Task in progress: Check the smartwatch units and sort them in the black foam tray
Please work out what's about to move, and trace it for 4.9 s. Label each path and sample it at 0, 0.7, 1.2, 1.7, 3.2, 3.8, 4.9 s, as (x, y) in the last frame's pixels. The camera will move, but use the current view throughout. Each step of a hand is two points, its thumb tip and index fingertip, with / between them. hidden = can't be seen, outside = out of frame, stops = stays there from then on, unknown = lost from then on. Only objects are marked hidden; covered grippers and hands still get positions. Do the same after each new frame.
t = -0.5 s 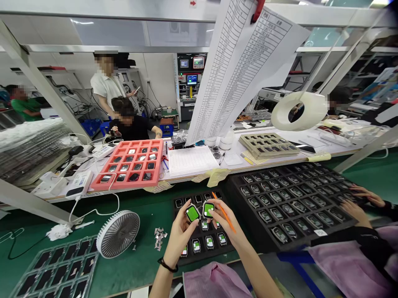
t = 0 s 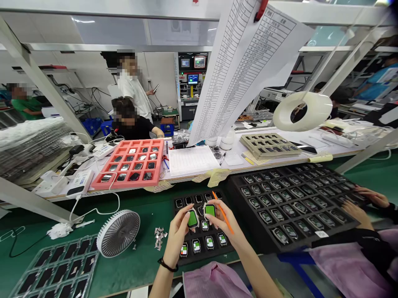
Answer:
orange stick tool: (224, 213) (226, 212) (224, 213) (215, 217) (216, 224) (229, 220) (228, 229)
smartwatch unit: (192, 219) (195, 218) (197, 216) (201, 223) (198, 228) (189, 222) (189, 224)
smartwatch unit: (210, 211) (211, 212) (209, 213) (205, 216) (203, 225) (195, 218) (195, 221)
left hand: (190, 212)/(194, 206) (190, 210)/(195, 205) (203, 223)/(196, 203) (200, 231)/(207, 215) (202, 232)/(204, 217) (196, 226)/(193, 209) (195, 227)/(193, 210)
right hand: (206, 215)/(208, 205) (213, 208)/(209, 204) (211, 207)/(207, 204) (203, 214)/(198, 211) (201, 230)/(195, 214) (226, 208)/(211, 218) (219, 214)/(205, 232)

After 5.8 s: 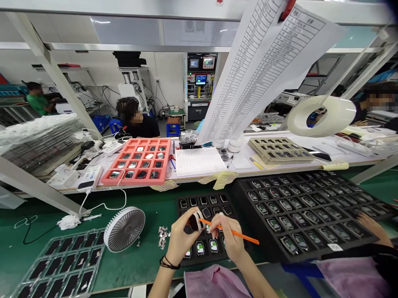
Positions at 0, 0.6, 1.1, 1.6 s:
orange stick tool: (229, 231) (222, 224) (228, 223) (228, 221)
smartwatch unit: (195, 222) (199, 222) (206, 220) (210, 215)
left hand: (199, 226)/(199, 209) (202, 226)/(203, 209) (209, 227)/(206, 210) (200, 220)/(192, 207)
right hand: (221, 217)/(209, 234) (204, 221)/(216, 223) (212, 218)/(223, 222) (214, 211)/(222, 220)

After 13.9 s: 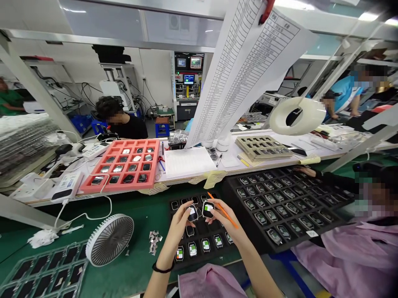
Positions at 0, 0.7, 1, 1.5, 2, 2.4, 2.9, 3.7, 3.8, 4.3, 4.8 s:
orange stick tool: (223, 210) (223, 214) (225, 214) (227, 213) (226, 215) (223, 214) (224, 211) (225, 211) (226, 211) (230, 211) (231, 212)
smartwatch unit: (208, 209) (208, 214) (211, 213) (213, 211) (211, 211) (208, 211) (210, 212) (211, 209) (213, 211) (219, 216) (217, 211)
left hand: (191, 207)/(194, 202) (194, 212)/(196, 204) (195, 213)/(196, 203) (194, 225)/(194, 204) (197, 216)/(194, 203) (191, 212)/(193, 204) (191, 208)/(197, 206) (196, 212)/(196, 202) (195, 210)/(198, 204) (197, 210)/(200, 205) (203, 215)/(199, 201)
right hand: (211, 209)/(208, 202) (212, 211)/(207, 205) (212, 212)/(209, 206) (216, 218)/(212, 203) (212, 217)/(210, 204) (210, 215)/(208, 204) (213, 207)/(209, 204) (212, 211)/(211, 203) (214, 209)/(212, 204) (219, 207)/(216, 208) (219, 212)/(216, 205)

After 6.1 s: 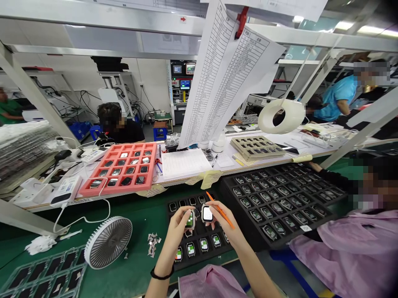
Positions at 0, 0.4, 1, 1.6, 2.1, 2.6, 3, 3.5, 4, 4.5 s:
orange stick tool: (220, 210) (219, 209) (219, 208) (217, 209) (219, 207) (215, 207) (214, 206) (212, 207) (207, 214) (215, 220)
smartwatch unit: (190, 219) (190, 211) (191, 216) (190, 214) (190, 214) (188, 213) (186, 211) (191, 215) (197, 223) (198, 226)
smartwatch unit: (207, 213) (205, 207) (209, 214) (204, 209) (211, 213) (203, 208) (203, 208) (200, 210) (202, 218) (203, 222)
left hand: (192, 209)/(195, 210) (191, 214)/(188, 198) (191, 210)/(194, 206) (192, 212)/(192, 203) (191, 211)/(193, 203) (189, 209)/(190, 202) (192, 217)/(186, 199) (194, 220)/(193, 203) (196, 226)/(202, 210) (196, 231)/(203, 212)
right hand: (210, 207)/(205, 206) (206, 214)/(205, 201) (208, 206)/(206, 207) (202, 216)/(203, 203) (208, 205)/(208, 206) (200, 215)/(201, 202) (201, 209)/(201, 201) (203, 204)/(198, 203) (200, 222)/(194, 210) (202, 223)/(194, 214)

